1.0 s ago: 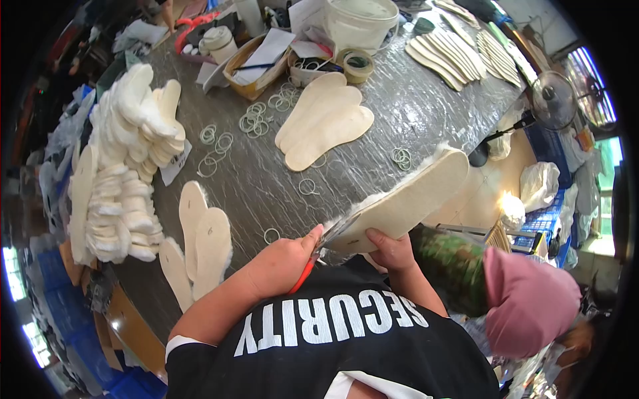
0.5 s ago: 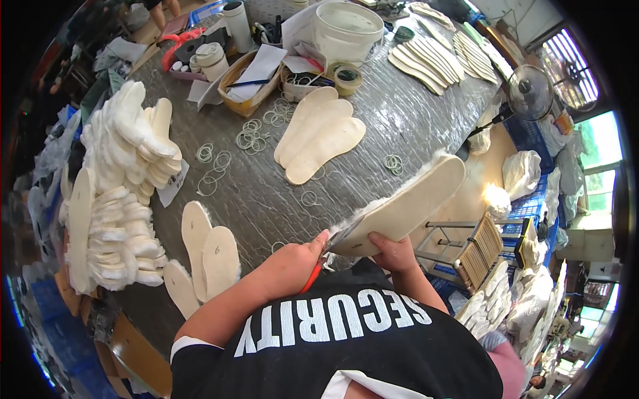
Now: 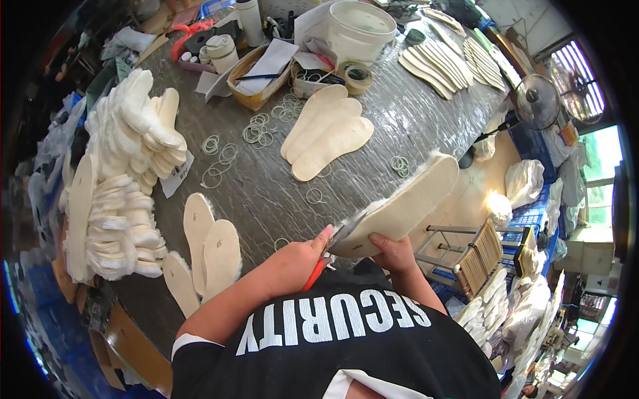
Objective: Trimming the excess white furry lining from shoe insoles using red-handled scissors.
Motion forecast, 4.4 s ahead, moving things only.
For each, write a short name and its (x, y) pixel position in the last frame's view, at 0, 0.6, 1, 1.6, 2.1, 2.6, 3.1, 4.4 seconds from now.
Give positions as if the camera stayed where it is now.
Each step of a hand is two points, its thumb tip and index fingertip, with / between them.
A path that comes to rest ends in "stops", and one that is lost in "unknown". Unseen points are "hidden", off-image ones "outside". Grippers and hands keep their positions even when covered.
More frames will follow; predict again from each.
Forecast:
red-handled scissors: (326, 250) (366, 222) (380, 225) (420, 234) (416, 241) (417, 242) (413, 246) (430, 241)
fur-lined beige insole: (399, 209) (415, 221) (423, 230) (441, 229) (442, 235) (436, 238) (433, 241) (450, 236)
left hand: (323, 260)/(325, 230) (377, 239)/(372, 203) (384, 237)/(383, 209) (417, 244)/(417, 215) (418, 248)/(413, 225) (418, 249)/(414, 222) (414, 253)/(408, 225) (429, 247)/(430, 219)
right hand: (371, 238)/(370, 214) (394, 247)/(388, 220) (459, 212)/(455, 201) (457, 214)/(453, 205) (456, 218)/(450, 209) (447, 220)/(442, 212) (438, 226)/(435, 217) (459, 223)/(456, 216)

